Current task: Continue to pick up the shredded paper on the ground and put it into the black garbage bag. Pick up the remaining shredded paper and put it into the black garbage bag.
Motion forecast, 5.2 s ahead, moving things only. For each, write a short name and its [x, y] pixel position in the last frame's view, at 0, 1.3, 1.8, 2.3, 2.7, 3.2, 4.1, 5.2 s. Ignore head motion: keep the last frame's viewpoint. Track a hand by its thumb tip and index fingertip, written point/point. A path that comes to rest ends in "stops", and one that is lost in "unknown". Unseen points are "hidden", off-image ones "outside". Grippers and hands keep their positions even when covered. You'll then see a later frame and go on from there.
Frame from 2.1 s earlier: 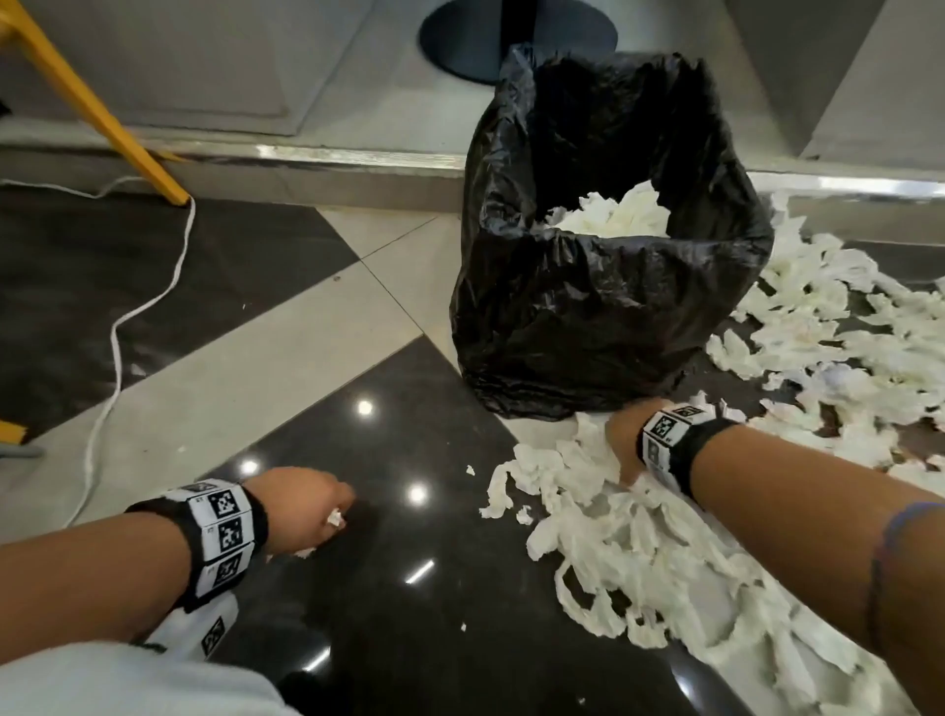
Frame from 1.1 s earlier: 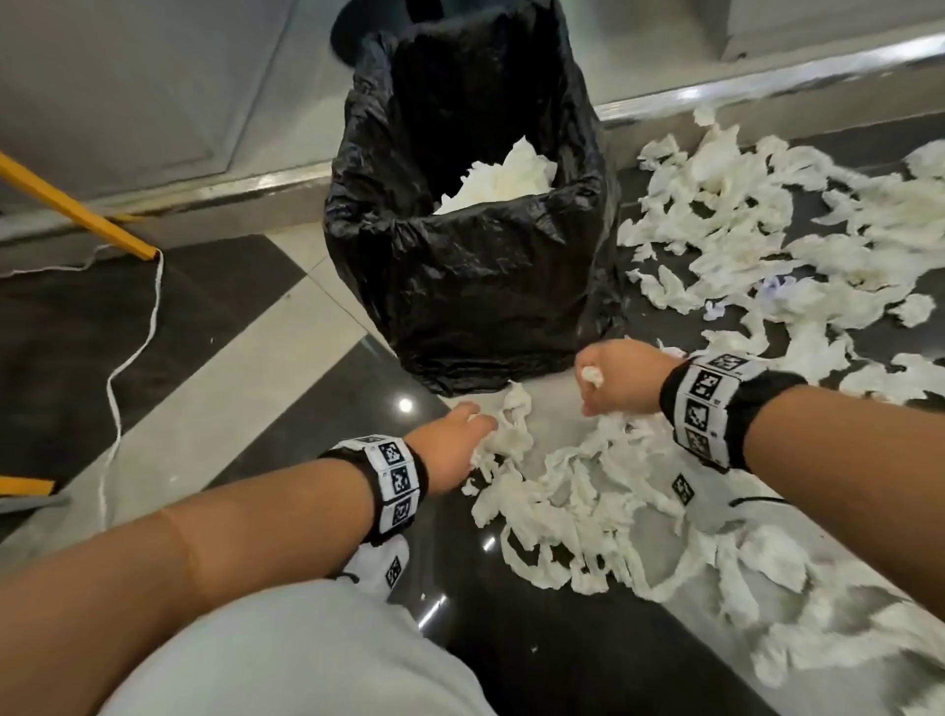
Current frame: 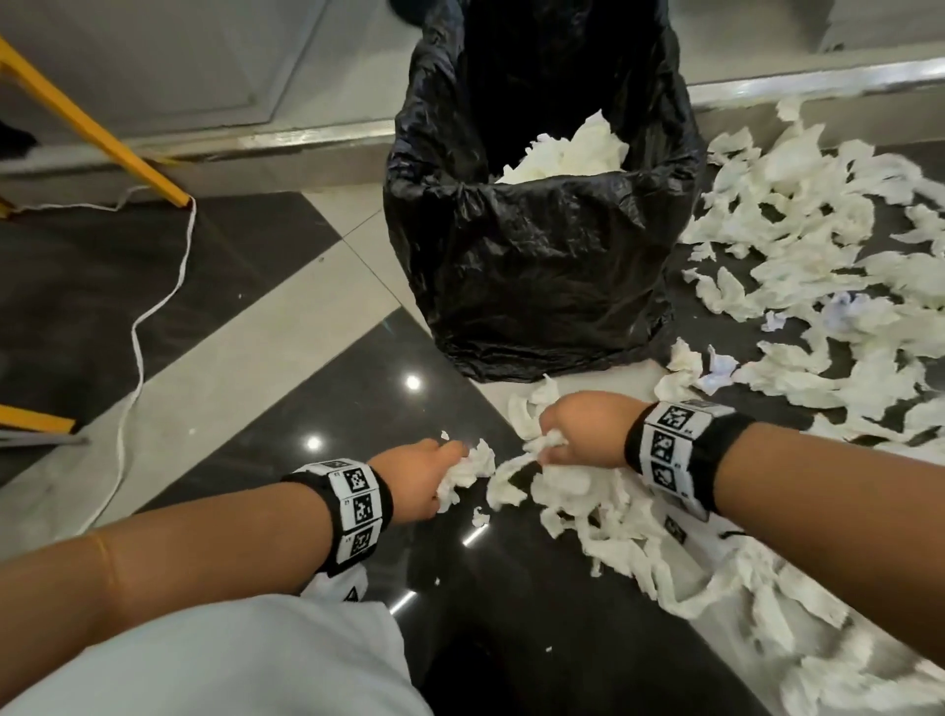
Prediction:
wad of white shredded paper: [465, 469] [464, 507] [509, 483] [421, 497] [348, 259] hidden hidden hidden
wad of white shredded paper: [543, 441] [546, 424] [593, 427] hidden hidden hidden hidden hidden
bunch of white paper shreds: hidden [597, 532] [597, 532] [597, 532] [597, 532] [597, 532] [552, 572] [539, 497]
bunch of white paper shreds: hidden hidden hidden [667, 459] [667, 459] [667, 459] [614, 468] [630, 542]
left hand: [437, 500]/[463, 454] [454, 503]/[459, 494] [510, 465]/[509, 458] [418, 497]/[403, 489] [384, 276]/[358, 292] [599, 86]/[599, 47] [529, 563]/[597, 570] [520, 487]/[526, 483]
right hand: [535, 457]/[538, 433] [581, 479]/[563, 465] [575, 454]/[590, 444] outside [700, 26]/[691, 16] [796, 269]/[787, 278] [626, 439]/[683, 453] [659, 564]/[635, 548]

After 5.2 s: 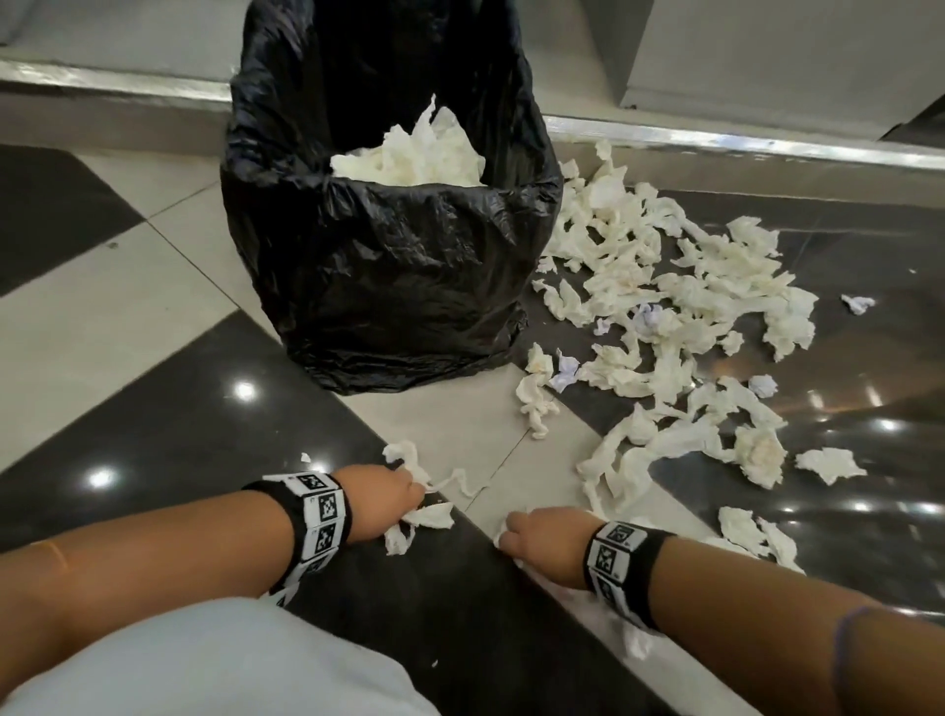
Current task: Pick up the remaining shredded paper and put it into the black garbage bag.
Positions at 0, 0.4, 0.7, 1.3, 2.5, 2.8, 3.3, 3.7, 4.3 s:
bunch of white paper shreds: [415, 509] [391, 510] [394, 452] [544, 406] [512, 449] [503, 466] [478, 474] [430, 493] [447, 451]
bunch of white paper shreds: [505, 537] [550, 361] [608, 332] hidden [628, 356] [641, 472] [614, 477] [611, 496] [607, 523]
left hand: [396, 503]/[401, 497] [369, 502]/[370, 498] [378, 438]/[379, 437] [547, 430]/[540, 397] [507, 432]/[512, 425] [491, 475]/[476, 468] [466, 484]/[464, 479] [416, 501]/[411, 495] [444, 453]/[436, 424]
right hand: [531, 554]/[509, 542] [536, 367]/[550, 362] [589, 354]/[595, 346] [567, 391]/[547, 366] [636, 354]/[615, 344] [636, 489]/[653, 470] [637, 479]/[621, 474] [649, 536]/[626, 521] [623, 512]/[612, 493]

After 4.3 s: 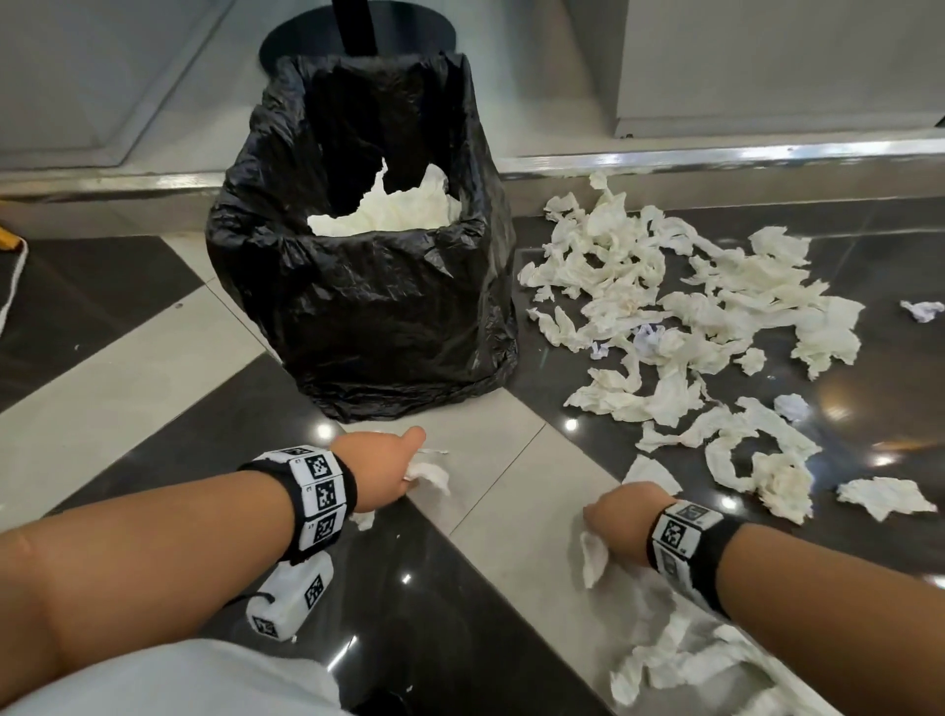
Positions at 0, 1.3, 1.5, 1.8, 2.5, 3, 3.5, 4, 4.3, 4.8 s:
bunch of white paper shreds: [425, 474] [371, 104] hidden hidden hidden hidden hidden hidden hidden hidden
long white paper strips: hidden [653, 656] [653, 656] [653, 656] [653, 656] [701, 591] [614, 555] [653, 669] [614, 695] [600, 704]
tangle of white paper strips: [766, 651] [766, 651] [766, 651] [766, 651] [766, 651] [766, 651] [764, 667] [831, 610] [901, 605] [735, 660]
left hand: [417, 475]/[413, 447] [397, 82]/[350, 24] [519, 141]/[514, 115] [581, 371]/[574, 370] [669, 598]/[675, 576] [725, 582]/[701, 589] [669, 565]/[656, 567] [689, 665]/[694, 604] [646, 663]/[628, 644] [626, 676]/[616, 650]
right hand: [609, 541]/[602, 522] [676, 242]/[671, 235] [905, 379]/[890, 385] [834, 538]/[803, 540] [766, 511]/[762, 519] [862, 591]/[900, 588] [856, 667]/[823, 635] [890, 555]/outside [865, 487]/[896, 493] [825, 666]/[782, 669]

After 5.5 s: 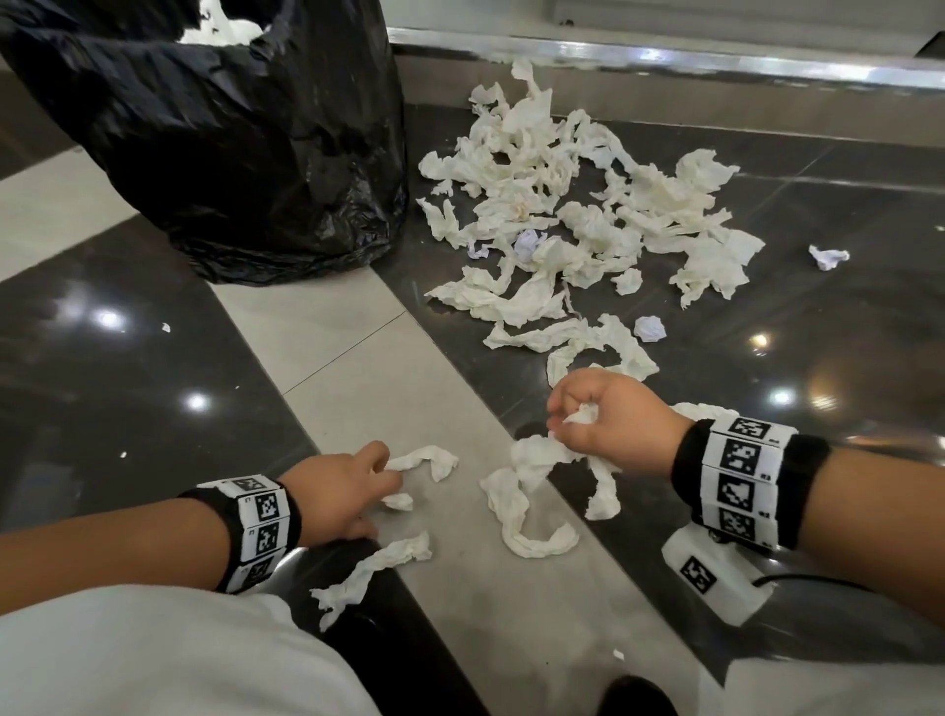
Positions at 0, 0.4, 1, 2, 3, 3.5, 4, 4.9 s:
long white paper strips: [399, 495] [388, 530] [346, 515] [323, 508] outside hidden hidden hidden
tangle of white paper strips: [549, 458] [530, 537] [596, 467] [636, 433] [600, 369] outside hidden hidden
twisted white paper shreds: [546, 338] [546, 338] [546, 338] [546, 338] [546, 338] [546, 338] [546, 338] [566, 357]
left hand: [378, 529]/[390, 484] [354, 550]/[385, 521] [358, 474]/[346, 480] [325, 502]/[337, 493] outside [172, 281]/[176, 259] [214, 424]/[223, 401] [361, 388]/[340, 397]
right hand: [551, 432]/[571, 425] [573, 542]/[519, 556] [561, 472]/[588, 454] [625, 418]/[631, 401] [609, 358]/[594, 362] outside [420, 55]/[423, 72] [573, 328]/[596, 327]

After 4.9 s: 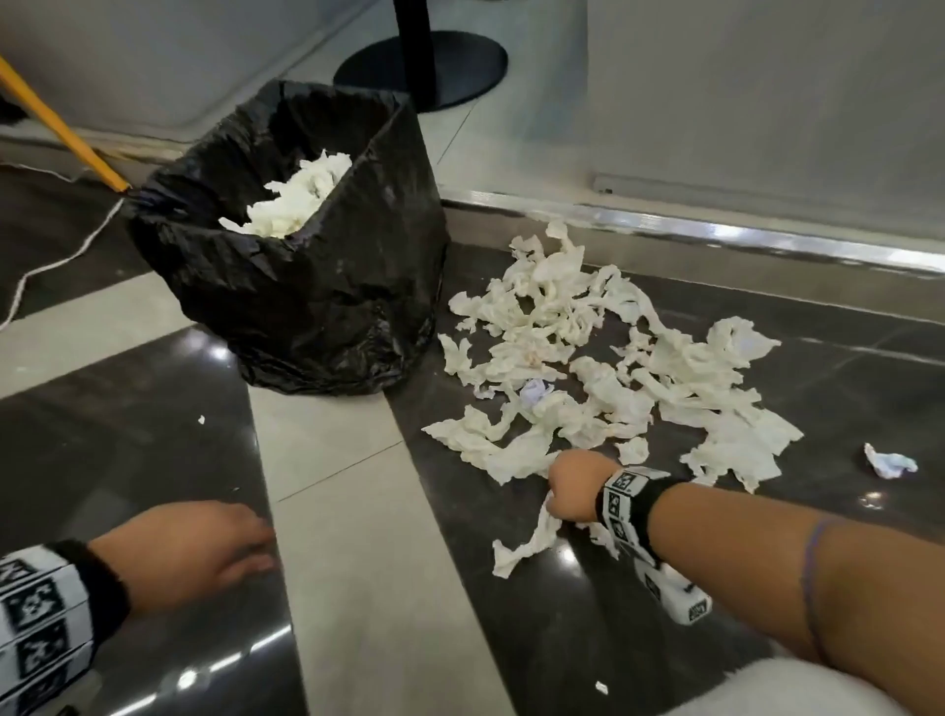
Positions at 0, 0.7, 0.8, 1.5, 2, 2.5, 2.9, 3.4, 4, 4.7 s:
crumpled white paper scraps: [492, 447] [515, 447] [511, 466] [382, 451] [480, 429] [430, 450] [411, 470] [367, 354] [306, 188] hidden
twisted white paper shreds: [534, 536] [679, 563] [687, 562] [467, 473] [520, 481] [638, 466] [621, 542] [606, 480] [585, 392] hidden
left hand: [266, 574]/[280, 550] [486, 472]/[527, 467] [491, 460]/[496, 468] [354, 460]/[379, 443] [441, 452]/[446, 452] [423, 483]/[430, 480] [392, 477]/[403, 480] [371, 508]/[340, 495] [319, 203]/[286, 178] [301, 417]/[284, 427]
right hand: [555, 499]/[576, 506] [677, 524]/[661, 514] [671, 508]/[662, 509] [499, 509]/[482, 502] [521, 469]/[534, 464] [628, 445]/[635, 433] [635, 548]/[617, 531] [563, 480]/[554, 463] [572, 401]/[568, 400] [292, 172]/[306, 162]

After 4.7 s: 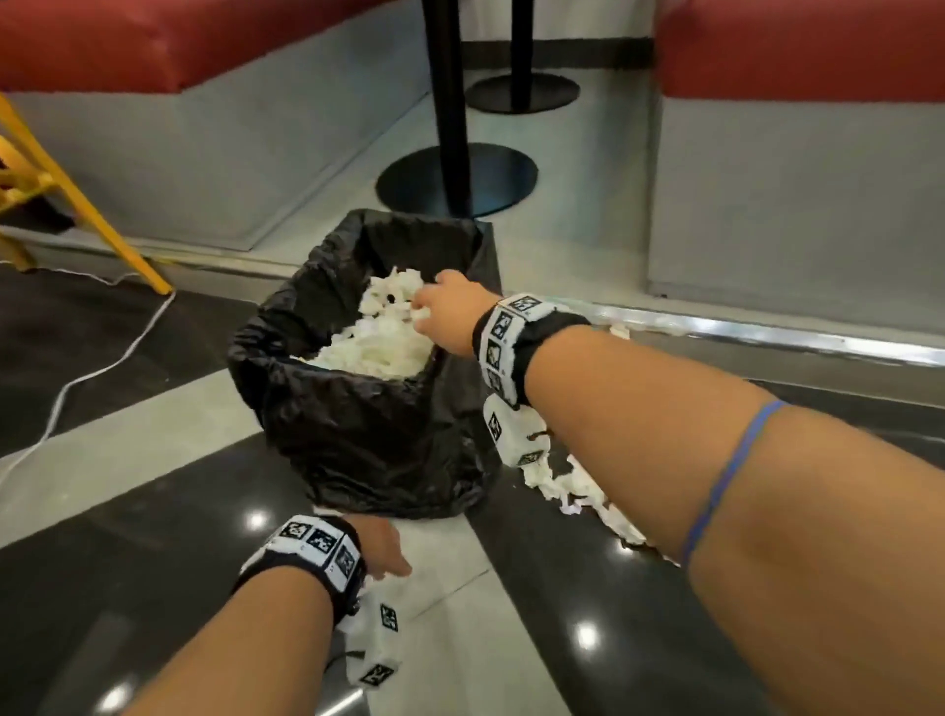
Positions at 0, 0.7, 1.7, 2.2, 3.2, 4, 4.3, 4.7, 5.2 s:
white and lilac paper scraps: [625, 510] [624, 511] [602, 548] [605, 555] [601, 554] [635, 556] [598, 567] [600, 570] [587, 589]
handful of white paper scraps: hidden [830, 584] [769, 616] [764, 656] [716, 604] [763, 671] [770, 669] [783, 621] [814, 569]
left hand: [408, 562]/[385, 572] [626, 510]/[628, 498] [678, 624]/[649, 603] [697, 644]/[649, 587] [620, 559]/[633, 563] [649, 618]/[643, 558] [637, 609]/[622, 606] [639, 605]/[627, 587] [642, 630]/[633, 570]
right hand: [414, 317]/[418, 303] [862, 592]/[823, 553] [797, 572]/[805, 575] [774, 646]/[762, 607] [768, 622]/[763, 609] [789, 672]/[787, 664] [768, 659]/[775, 669] [771, 633]/[823, 634] [862, 594]/[845, 587]

